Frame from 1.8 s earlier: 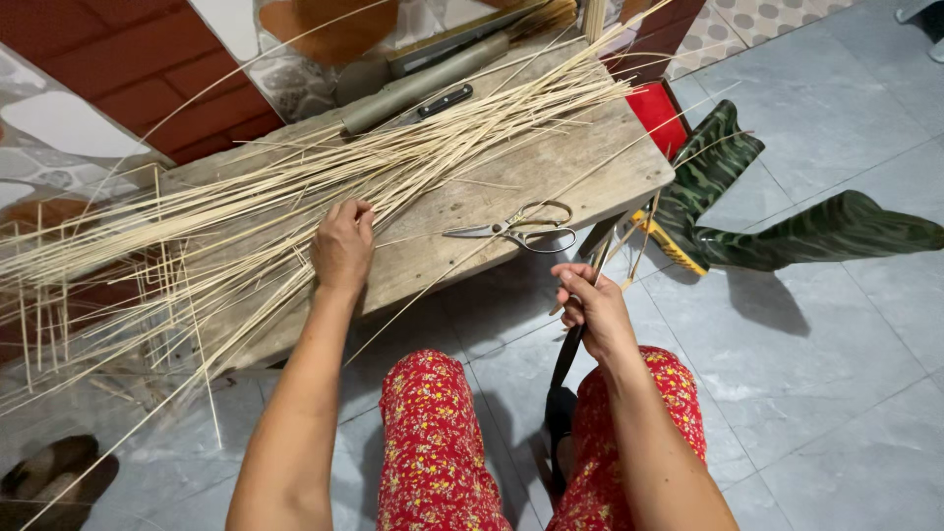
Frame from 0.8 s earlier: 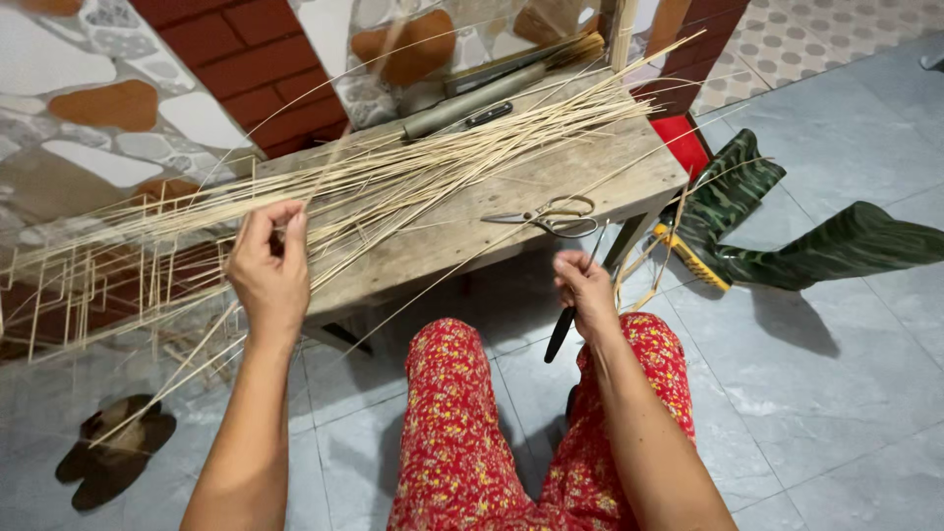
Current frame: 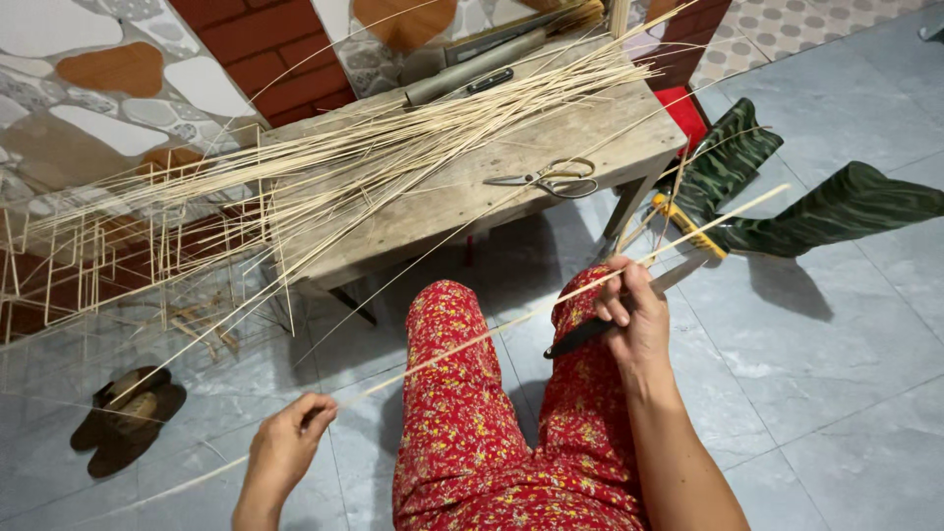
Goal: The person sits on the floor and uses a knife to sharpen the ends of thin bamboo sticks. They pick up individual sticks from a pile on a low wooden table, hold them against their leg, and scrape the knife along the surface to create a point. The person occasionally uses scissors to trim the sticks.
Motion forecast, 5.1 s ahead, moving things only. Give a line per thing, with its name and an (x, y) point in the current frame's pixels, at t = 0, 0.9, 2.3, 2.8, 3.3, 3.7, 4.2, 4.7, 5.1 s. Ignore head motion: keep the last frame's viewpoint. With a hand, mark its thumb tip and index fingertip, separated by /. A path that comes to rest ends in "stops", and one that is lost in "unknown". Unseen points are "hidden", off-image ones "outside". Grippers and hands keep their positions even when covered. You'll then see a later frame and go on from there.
black-handled knife: (625, 304) (537, 391) (584, 384) (582, 384) (581, 386) (583, 386) (581, 387) (575, 389) (584, 383)
long thin bamboo strip: (420, 367) (468, 319) (406, 419) (405, 419) (404, 420) (404, 419) (406, 417) (534, 307) (537, 306)
left hand: (332, 413)/(328, 404) (495, 309)/(501, 287) (540, 334)/(554, 299) (540, 334)/(552, 300) (538, 332)/(548, 301) (530, 332)/(548, 301) (538, 326)/(544, 302) (530, 326)/(534, 308) (527, 331)/(531, 316)
right hand: (634, 268)/(613, 265) (524, 344)/(503, 313) (597, 353)/(573, 298) (597, 353)/(574, 300) (595, 353)/(569, 300) (595, 349)/(567, 300) (589, 344)/(563, 297) (580, 342)/(554, 298) (587, 336)/(557, 292)

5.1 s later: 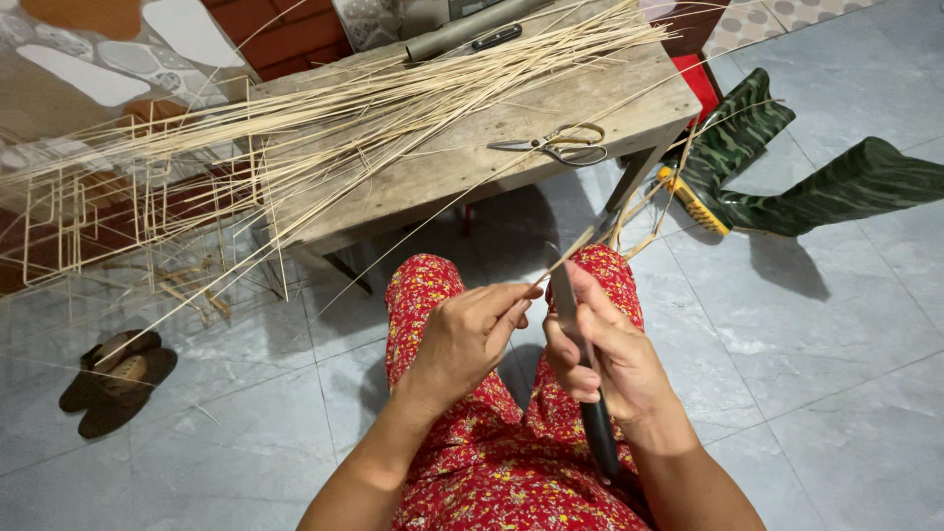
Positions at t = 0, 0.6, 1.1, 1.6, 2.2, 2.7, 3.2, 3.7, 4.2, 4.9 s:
black-handled knife: (584, 358) (565, 367) (566, 366) (571, 360) (584, 351) (569, 356) (565, 355) (561, 358) (568, 350) (549, 359)
long thin bamboo strip: (537, 280) (538, 268) (538, 265) (541, 263) (561, 252) (540, 258) (539, 255) (536, 258) (549, 252) (531, 253)
left hand: (526, 305)/(531, 290) (527, 294)/(532, 285) (527, 293)/(530, 281) (526, 295)/(529, 279) (525, 301)/(536, 285) (530, 287)/(531, 281) (522, 285)/(525, 275) (518, 290)/(523, 277) (515, 295)/(521, 278) (509, 288)/(513, 284)
right hand: (588, 311)/(558, 266) (564, 312)/(536, 274) (563, 309)/(537, 273) (568, 304)/(540, 269) (584, 295)/(558, 258) (566, 299)/(539, 267) (561, 299)/(535, 268) (557, 300)/(535, 267) (563, 294)/(540, 264) (543, 299)/(522, 269)

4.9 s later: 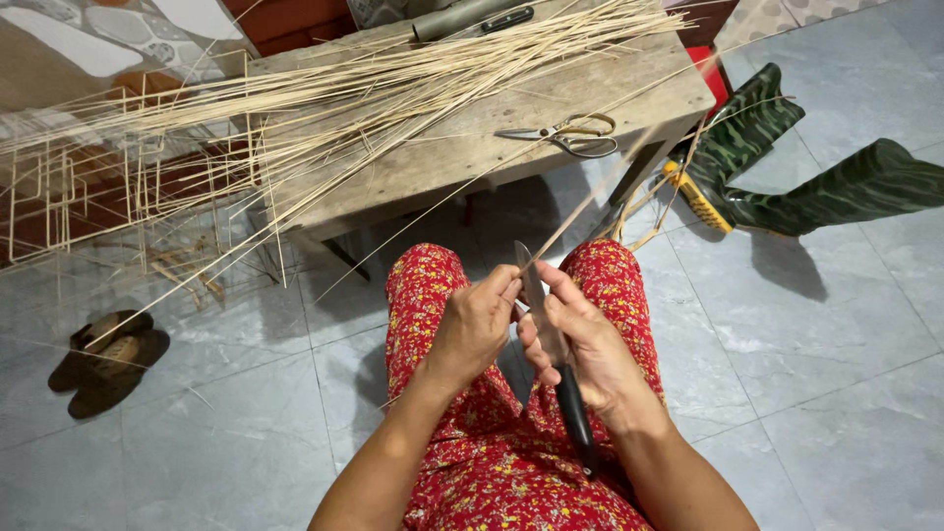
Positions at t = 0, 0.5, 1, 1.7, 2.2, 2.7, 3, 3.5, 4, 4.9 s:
long thin bamboo strip: (543, 249) (541, 249) (546, 248) (548, 244) (550, 240) (552, 235) (552, 239) (553, 238) (558, 235) (550, 232)

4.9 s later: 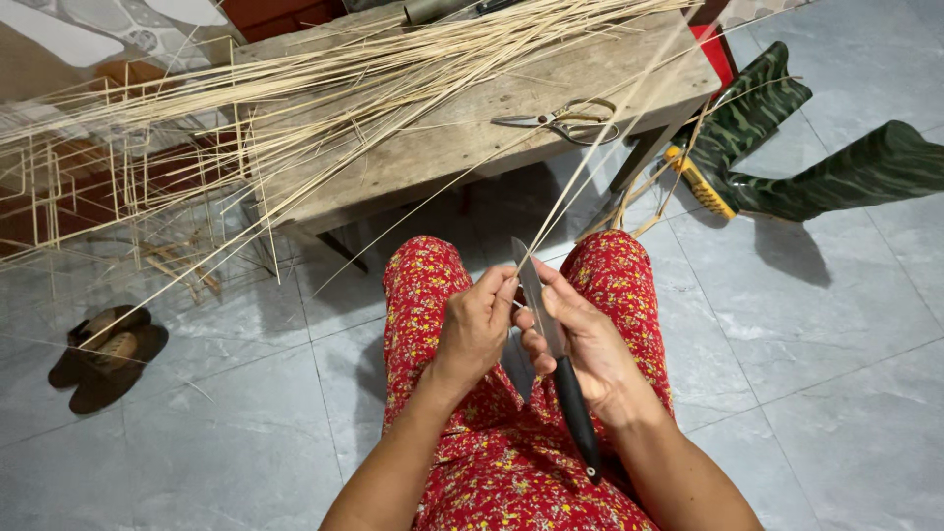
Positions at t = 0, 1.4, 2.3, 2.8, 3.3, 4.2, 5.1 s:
long thin bamboo strip: (549, 221) (538, 221) (535, 219) (531, 215) (528, 214) (514, 207) (529, 207)
right hand: (552, 290)/(528, 263) (542, 288)/(517, 264) (542, 290)/(519, 265) (540, 291)/(517, 266) (535, 290)/(513, 268) (529, 293)/(508, 265) (530, 296)/(506, 265)

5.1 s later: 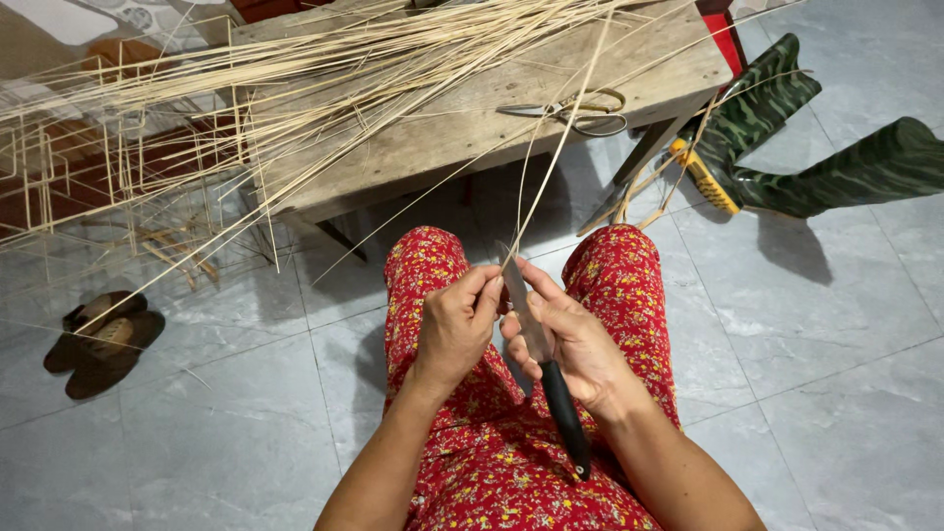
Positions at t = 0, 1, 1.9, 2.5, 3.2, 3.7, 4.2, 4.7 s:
long thin bamboo strip: (535, 204) (546, 199) (553, 202) (554, 203) (546, 204) (562, 194) (574, 191) (575, 191)
left hand: (500, 278)/(505, 270) (499, 285)/(507, 283) (495, 288)/(505, 287) (493, 285)/(501, 278) (494, 288)/(504, 286) (493, 285)/(503, 284) (483, 288)/(498, 287) (483, 291)/(495, 293)

